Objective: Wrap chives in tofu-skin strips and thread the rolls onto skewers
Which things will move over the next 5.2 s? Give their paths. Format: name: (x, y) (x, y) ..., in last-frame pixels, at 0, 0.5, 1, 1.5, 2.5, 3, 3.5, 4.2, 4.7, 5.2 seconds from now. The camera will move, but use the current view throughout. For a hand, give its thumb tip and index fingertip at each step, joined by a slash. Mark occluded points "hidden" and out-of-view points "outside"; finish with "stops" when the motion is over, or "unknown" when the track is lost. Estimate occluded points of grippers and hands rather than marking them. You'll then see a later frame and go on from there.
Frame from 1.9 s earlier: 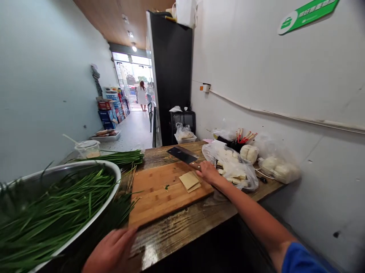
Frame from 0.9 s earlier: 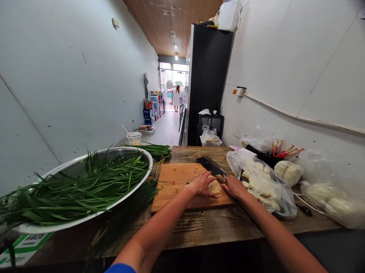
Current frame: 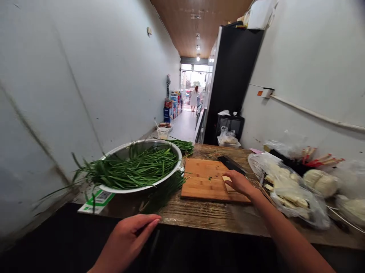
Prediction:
single tofu-skin sheet: hidden hidden hidden (235, 180) (212, 175) (216, 167) (208, 162) (202, 184) stops
left hand: (158, 221)/(162, 219) (209, 196)/(210, 200) (217, 182)/(216, 183) (191, 175)/(192, 178) (212, 168)/(213, 170) (213, 166)/(213, 165) (203, 165)/(205, 166) (206, 203)/(205, 188) (121, 196)/(130, 189) (115, 208)/(124, 201)
right hand: (226, 182)/(222, 178) (232, 185)/(231, 186) (233, 184)/(232, 186) (237, 174)/(236, 177) (218, 170)/(216, 167) (213, 172)/(209, 170) (211, 164)/(210, 166) (208, 203)/(207, 189) (180, 166)/(178, 167) (148, 184)/(150, 178)

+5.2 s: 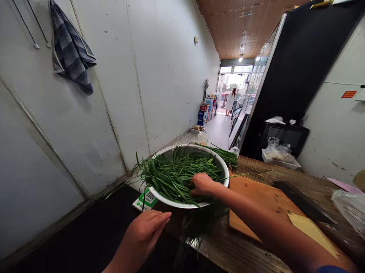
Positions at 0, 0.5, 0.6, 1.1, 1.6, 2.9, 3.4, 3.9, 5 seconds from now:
small bunch of chives: hidden (191, 175) (192, 171) (203, 163) (203, 146) (232, 138) (223, 159) (224, 168) (224, 169)
left hand: (166, 222)/(174, 216) (174, 188)/(181, 182) (186, 173)/(190, 167) (190, 163)/(190, 165) (198, 152)/(195, 153) (181, 174)/(181, 172) (221, 166)/(222, 156) (220, 171)/(218, 166) (230, 171)/(227, 171)
right hand: (192, 195)/(193, 186) (193, 177)/(191, 177) (195, 174)/(193, 174) (210, 172)/(207, 172) (209, 151)/(207, 151) (233, 133)/(233, 138) (222, 162)/(219, 165) (232, 169)/(234, 151) (226, 177)/(227, 157)

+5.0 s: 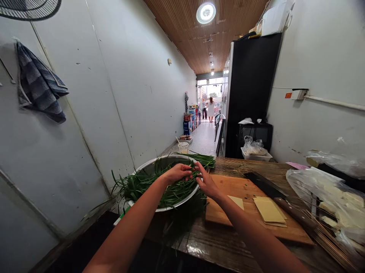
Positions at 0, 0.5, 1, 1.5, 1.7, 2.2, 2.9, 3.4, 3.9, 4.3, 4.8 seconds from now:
small bunch of chives: (194, 172) (193, 172) (190, 172) (191, 163) (193, 155) (178, 166) (178, 175) (182, 171) (185, 171) stops
left hand: (196, 173)/(197, 174) (196, 172)/(196, 176) (194, 175)/(192, 179) (173, 177)/(172, 180) (164, 167)/(166, 162) (170, 168)/(172, 171) (176, 176)/(175, 180) (180, 170)/(179, 174) (186, 171)/(184, 176) stops
right hand: (197, 179)/(196, 162) (196, 182)/(193, 164) (194, 177)/(188, 169) (204, 161)/(202, 162) (205, 155)/(204, 156) (185, 171)/(183, 169) (182, 181)/(182, 181) (187, 172)/(186, 170) (187, 169)/(188, 169) (189, 167)/(190, 168) (190, 166)/(190, 173)

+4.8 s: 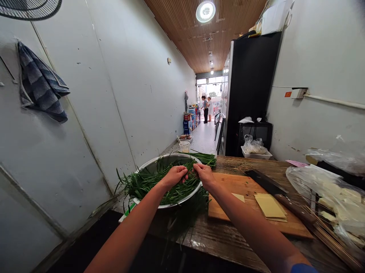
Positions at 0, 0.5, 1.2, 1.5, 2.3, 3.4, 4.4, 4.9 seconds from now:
small bunch of chives: (190, 168) (190, 169) (190, 167) (202, 165) (250, 172) (239, 194) (242, 201) (241, 201)
left hand: (191, 170)/(188, 175) (190, 169)/(188, 174) (191, 173)/(188, 178) (203, 169)/(200, 174) (244, 174)/(242, 179) (238, 196)/(241, 196) (239, 200)/(242, 201) (238, 201)/(241, 201)
right hand: (193, 164)/(193, 170) (193, 165)/(193, 162) (194, 172)/(195, 172) (203, 168)/(205, 168) (253, 173)/(254, 177) (246, 197)/(240, 195) (251, 203)/(247, 200) (246, 204)/(243, 203)

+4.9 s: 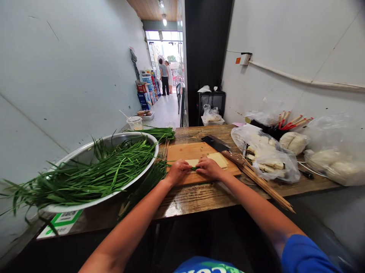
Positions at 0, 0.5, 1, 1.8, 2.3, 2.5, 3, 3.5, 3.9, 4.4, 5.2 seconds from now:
left hand: (191, 169)/(194, 169) (189, 171)/(193, 172) (189, 173)/(191, 172) (189, 173)/(190, 175) (189, 173)/(189, 176) (190, 176)/(188, 177) (191, 172)/(189, 176) (191, 172)/(188, 176) (191, 174)/(188, 176) (190, 171)/(189, 175) (189, 166)/(189, 164)

